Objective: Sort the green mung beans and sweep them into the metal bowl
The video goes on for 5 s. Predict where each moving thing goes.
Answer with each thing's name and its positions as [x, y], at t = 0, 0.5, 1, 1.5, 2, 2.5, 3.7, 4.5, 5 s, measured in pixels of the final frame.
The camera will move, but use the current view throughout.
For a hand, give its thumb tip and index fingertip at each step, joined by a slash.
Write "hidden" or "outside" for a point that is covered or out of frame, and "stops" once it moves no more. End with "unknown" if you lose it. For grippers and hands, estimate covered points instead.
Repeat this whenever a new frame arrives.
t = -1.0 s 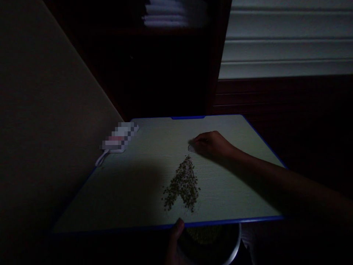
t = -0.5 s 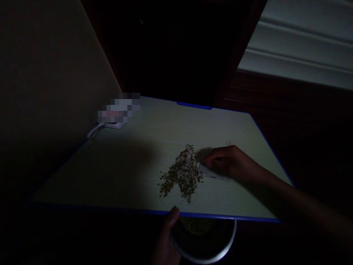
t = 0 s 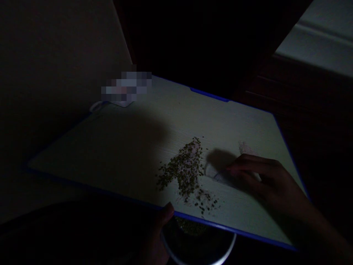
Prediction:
clear plastic protractor: [225, 177] [237, 196] [235, 206] [230, 215] [233, 207] [231, 219] [227, 213] [228, 221] [231, 213]
left hand: [171, 203]/[179, 195] [166, 207]/[176, 199] [171, 204]/[175, 196] [175, 206]/[176, 192] [175, 205]/[177, 192] [175, 204]/[173, 190] [176, 202]/[179, 189] [175, 203]/[179, 189] [175, 203]/[175, 188]
right hand: [234, 173]/[225, 175] [250, 200]/[240, 196] [252, 216]/[241, 210] [243, 234]/[232, 222] [249, 217]/[234, 208] [246, 230]/[236, 226] [242, 224]/[228, 215] [245, 232]/[229, 223] [248, 223]/[237, 217]

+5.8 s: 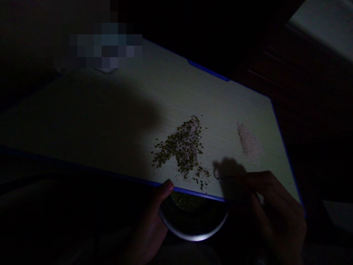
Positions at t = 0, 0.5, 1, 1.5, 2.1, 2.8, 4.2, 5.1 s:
clear plastic protractor: [232, 181] [227, 184] [227, 190] [219, 192] [239, 188] [222, 187] [214, 179] [218, 182]
left hand: [170, 181]/[167, 168] [171, 181]/[169, 167] [172, 181]/[174, 169] [173, 182]/[175, 175] [172, 181]/[171, 168] [173, 182]/[174, 170] [173, 182]/[176, 181] [173, 182]/[175, 175]
right hand: [247, 191]/[239, 188] [240, 194]/[232, 188] [240, 200]/[231, 193] [230, 205]/[222, 199] [250, 198]/[241, 187] [236, 198]/[224, 196] [229, 187]/[216, 180] [236, 192]/[227, 190]

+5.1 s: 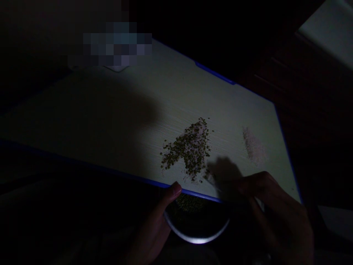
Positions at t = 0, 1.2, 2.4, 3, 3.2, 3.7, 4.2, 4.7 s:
clear plastic protractor: [226, 185] [218, 185] [219, 185] [215, 187] [217, 186] [216, 183] [215, 183] [212, 188]
left hand: [180, 184]/[181, 176] [181, 184]/[182, 181] [181, 183]/[181, 183] [181, 185]/[181, 182] [182, 185]/[182, 185] [179, 184]/[180, 182] [180, 186]/[180, 185] [181, 184]/[183, 182]
right hand: [243, 196]/[235, 194] [231, 193]/[220, 189] [232, 195]/[222, 193] [227, 195]/[217, 189] [230, 195]/[220, 191] [230, 192]/[220, 190] [227, 194]/[217, 189] [226, 199]/[217, 195]

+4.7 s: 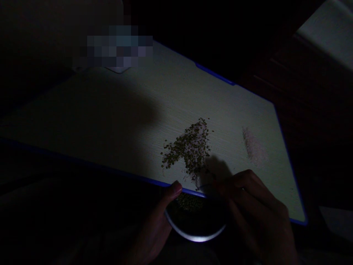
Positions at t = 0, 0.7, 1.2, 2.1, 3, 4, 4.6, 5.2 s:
clear plastic protractor: [212, 188] [208, 190] [220, 186] [203, 186] [249, 165] [230, 177] [232, 163] [230, 162]
metal bowl: [196, 216] [195, 216] [195, 216] [194, 215] [181, 204] [191, 207] [188, 208] [186, 207]
left hand: [182, 183]/[183, 182] [182, 183]/[183, 183] [182, 184]/[182, 184] [182, 183]/[183, 180] [163, 177]/[165, 166] [173, 179]/[183, 177] [171, 179]/[175, 169] [173, 181]/[175, 170]
right hand: [225, 198]/[217, 194] [222, 201]/[210, 196] [233, 196]/[224, 193] [216, 196]/[203, 188] [269, 172]/[261, 158] [241, 181]/[230, 170] [242, 165]/[236, 156] [239, 167]/[231, 159]

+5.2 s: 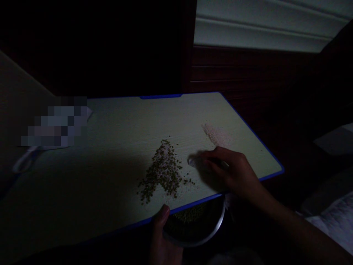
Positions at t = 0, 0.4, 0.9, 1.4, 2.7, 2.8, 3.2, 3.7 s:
clear plastic protractor: [200, 163] [214, 149] [199, 157] [201, 172] [214, 183] [215, 185] [214, 183] [213, 177]
metal bowl: [194, 223] [195, 223] [199, 222] [201, 224] [204, 224] [204, 224] [205, 224] [204, 221]
right hand: [208, 164]/[200, 161] [225, 147]/[219, 143] [210, 150]/[204, 147] [203, 165]/[197, 167] [214, 180]/[206, 182] [214, 184]/[206, 184] [212, 182]/[206, 183] [212, 174]/[206, 175]

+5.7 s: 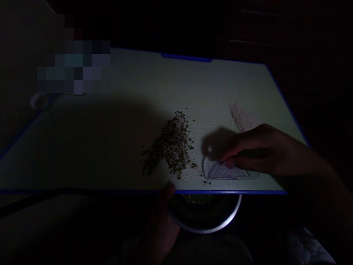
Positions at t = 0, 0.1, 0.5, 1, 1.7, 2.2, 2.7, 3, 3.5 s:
clear plastic protractor: [228, 170] [229, 170] [228, 179] [228, 163] [226, 172] [226, 180] [223, 176] [229, 160] [230, 157]
right hand: [228, 167]/[219, 164] [228, 169]/[219, 166] [228, 177]/[219, 174] [227, 159]/[219, 157] [226, 168]/[218, 166] [225, 176]/[215, 175] [223, 169]/[213, 165] [228, 153]/[223, 149] [226, 151]/[222, 148]

